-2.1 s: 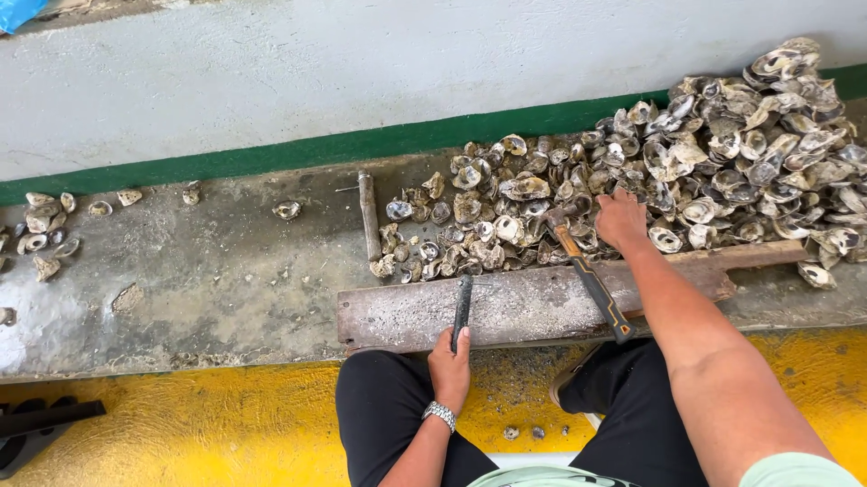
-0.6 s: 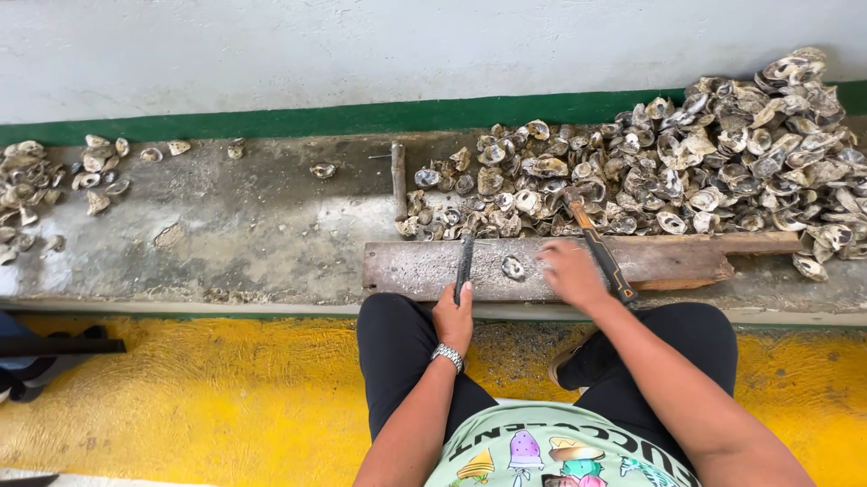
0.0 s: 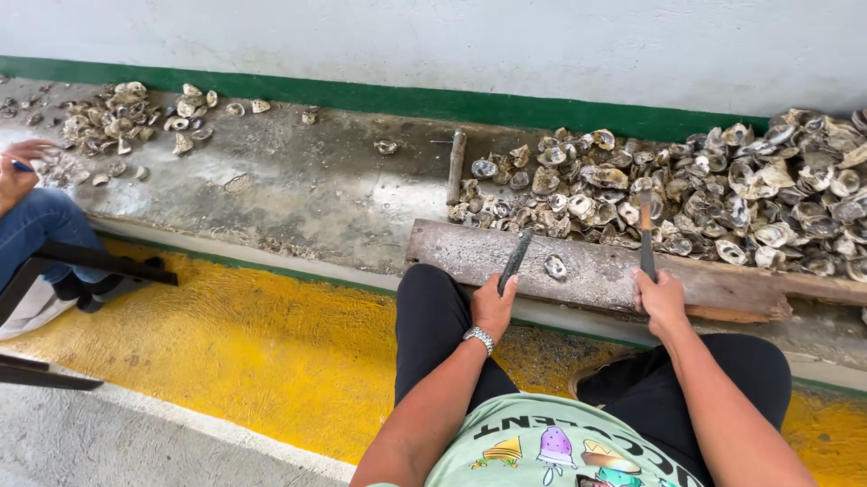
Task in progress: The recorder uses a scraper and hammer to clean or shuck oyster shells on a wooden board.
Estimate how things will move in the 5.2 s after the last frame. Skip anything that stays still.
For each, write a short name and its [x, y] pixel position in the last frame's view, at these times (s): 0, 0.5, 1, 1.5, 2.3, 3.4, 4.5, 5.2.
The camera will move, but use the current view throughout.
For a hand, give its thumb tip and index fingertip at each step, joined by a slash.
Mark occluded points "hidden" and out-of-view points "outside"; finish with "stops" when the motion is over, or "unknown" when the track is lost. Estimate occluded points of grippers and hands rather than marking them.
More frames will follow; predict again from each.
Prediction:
hammer with orange and black handle: [646, 243] [618, 285] [618, 290] [614, 292] [621, 289] [617, 290] [605, 305] [615, 310]
dark-handled scraper with nail spike: [513, 262] [528, 266] [532, 266] [542, 267] stops
left hand: [516, 277]/[508, 280] [525, 283]/[512, 281] [528, 282]/[512, 281] [536, 285]/[520, 278] stops
right hand: [629, 269]/[635, 279] [615, 325]/[617, 320] [612, 323]/[613, 321] [613, 321]/[611, 323] [620, 315]/[618, 324] [615, 319]/[616, 320] [607, 344]/[614, 325] [615, 344]/[622, 327]

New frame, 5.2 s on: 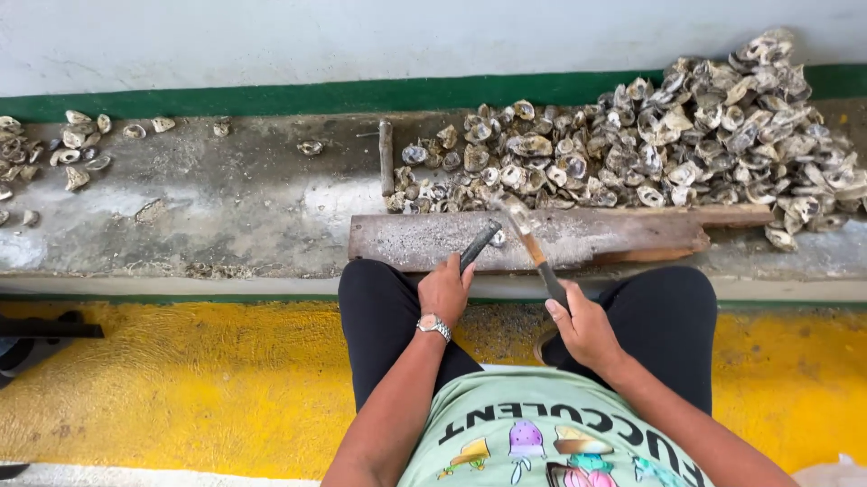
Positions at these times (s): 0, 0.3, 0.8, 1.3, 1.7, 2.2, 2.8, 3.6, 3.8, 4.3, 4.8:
hammer with orange and black handle: [543, 268] [535, 268] [593, 214] [587, 220] stops
dark-handled scraper with nail spike: [477, 246] [477, 249] [473, 260] [491, 259] [509, 271] [518, 276] [530, 285] [522, 284] [508, 279] [495, 282] [491, 288]
small round oyster shell: [497, 238] [497, 238] [499, 243] [518, 236] [537, 247] [544, 245] [553, 238] [564, 228] [578, 223] [435, 192] [237, 148]
left hand: [473, 265]/[456, 263] [472, 269]/[457, 261] [476, 283]/[468, 277] [490, 281]/[480, 265] [507, 294]/[499, 276] [511, 300]/[504, 278] [514, 305]/[510, 279] [481, 297]/[503, 277] [476, 291]/[497, 270] [479, 302]/[476, 284] [477, 307]/[472, 289]
right hand: [549, 300]/[554, 283] [546, 300]/[551, 295] [597, 240]/[611, 215] [584, 238]/[597, 220] [536, 251]/[536, 235] [545, 251]/[547, 233] [555, 239]/[558, 227] [561, 232]/[565, 217] [574, 228]/[578, 214] [684, 213]/[683, 212] [412, 164]/[410, 142]

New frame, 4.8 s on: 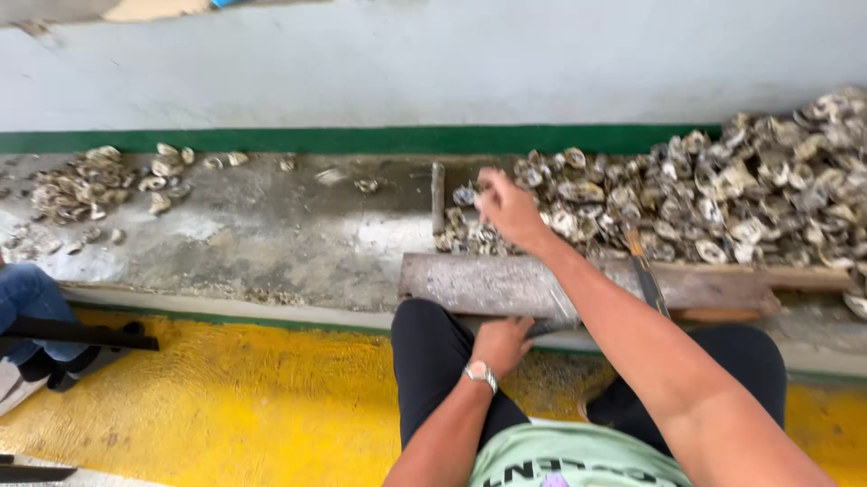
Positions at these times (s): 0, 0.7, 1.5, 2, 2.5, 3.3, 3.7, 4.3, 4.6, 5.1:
hammer with orange and black handle: [642, 269] [642, 269] [642, 269] [642, 257] [665, 269] [672, 281] stops
dark-handled scraper with nail spike: [547, 326] [548, 323] [540, 301] [533, 292] [535, 293] [541, 304] stops
left hand: [531, 344]/[527, 325] [531, 341]/[528, 324] [531, 320]/[524, 305] [527, 309]/[518, 298] [529, 309]/[519, 299] [534, 321]/[523, 317] stops
right hand: [481, 200]/[481, 178] [640, 300]/[632, 295] [626, 283]/[622, 279] [622, 271]/[626, 271] [661, 271]/[674, 258] [626, 269]/[630, 260] [590, 276]/[588, 271] [585, 274]/[586, 270] stops

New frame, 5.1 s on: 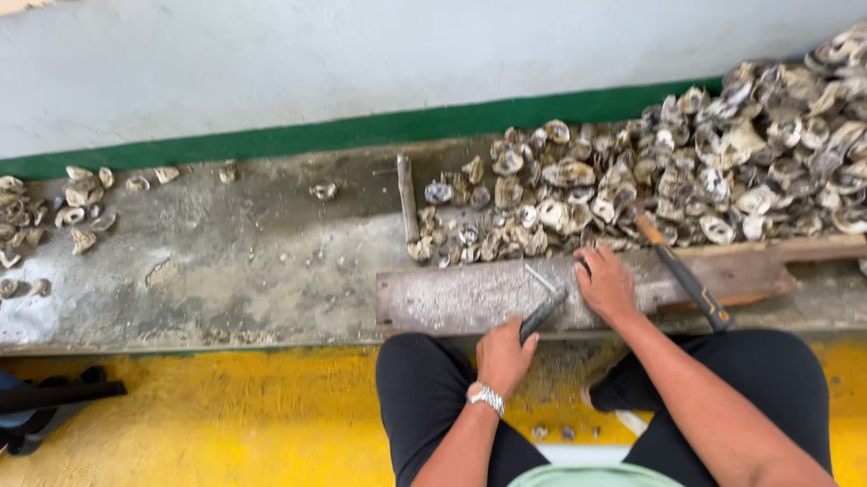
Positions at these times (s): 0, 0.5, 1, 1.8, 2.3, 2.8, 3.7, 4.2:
dark-handled scraper with nail spike: [540, 314] [543, 313] [541, 311] [536, 306] [548, 300] [553, 300] [538, 305] [539, 304]
left hand: [535, 336]/[522, 332] [537, 336]/[523, 333] [536, 332]/[521, 324] [531, 331]/[516, 326] [547, 328]/[531, 322] [547, 323]/[533, 317] [537, 325]/[524, 319] [538, 322]/[522, 315]
right hand: [577, 266]/[579, 255] [607, 221]/[606, 220] outside [722, 262]/[716, 260] [708, 284]/[701, 282] unknown

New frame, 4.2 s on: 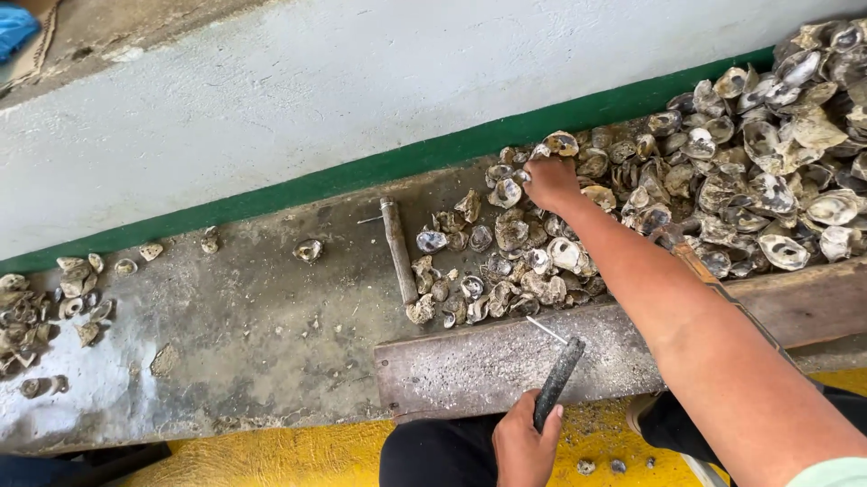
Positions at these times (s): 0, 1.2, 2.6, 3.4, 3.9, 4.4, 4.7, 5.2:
hammer with orange and black handle: [711, 281] [697, 285] [652, 332] [625, 413] [630, 428] [631, 429] [623, 436] [625, 429]
dark-handled scraper with nail spike: [557, 380] [517, 378] [535, 376] stops
gray and white oyster shell: [526, 176] [581, 473] stops
left hand: [556, 408]/[537, 393] [518, 409]/[520, 399] [528, 405]/[535, 405] stops
right hand: [527, 183]/[529, 173] [718, 355]/[741, 319] [688, 435]/[679, 414] outside/[671, 478] outside/[676, 482] outside/[678, 478] outside/[676, 478] outside/[675, 469]

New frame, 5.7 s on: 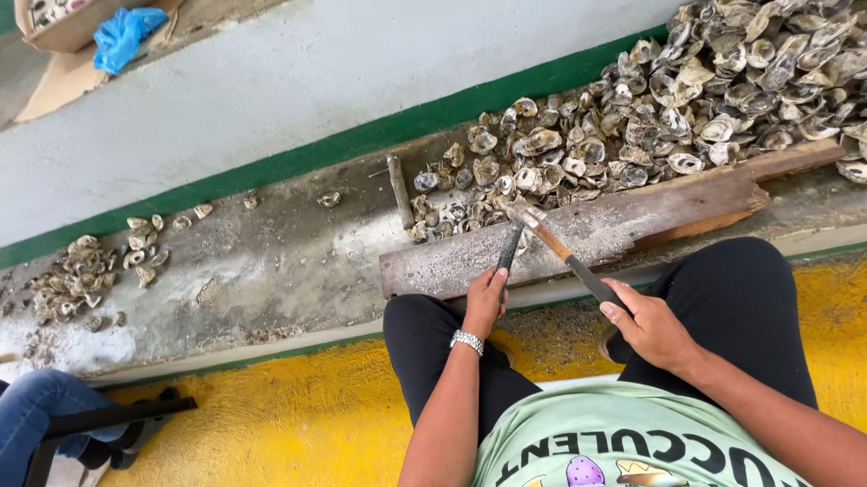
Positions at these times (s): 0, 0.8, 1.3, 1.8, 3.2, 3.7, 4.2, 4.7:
hammer with orange and black handle: [576, 265] [606, 200] [597, 202] stops
dark-handled scraper with nail spike: [509, 249] [515, 258] [537, 262] [513, 263] [536, 279] [528, 272] [524, 264] [518, 264]
gray and white oyster shell: [520, 243] [527, 248] [562, 248] [567, 249] hidden hidden hidden hidden
left hand: [503, 270]/[511, 278] [509, 276]/[512, 283] [528, 283]/[534, 287] [511, 282]/[499, 274] [529, 295]/[514, 289] [520, 292]/[509, 279] [518, 283]/[507, 274] [514, 282]/[504, 274]
right hand: [603, 307]/[602, 280] [614, 216]/[623, 194] [555, 245]/[562, 230] [572, 247]/[571, 230] [587, 220]/[578, 217] [656, 190]/[651, 184] [659, 176]/[660, 178] [622, 190]/[648, 189]

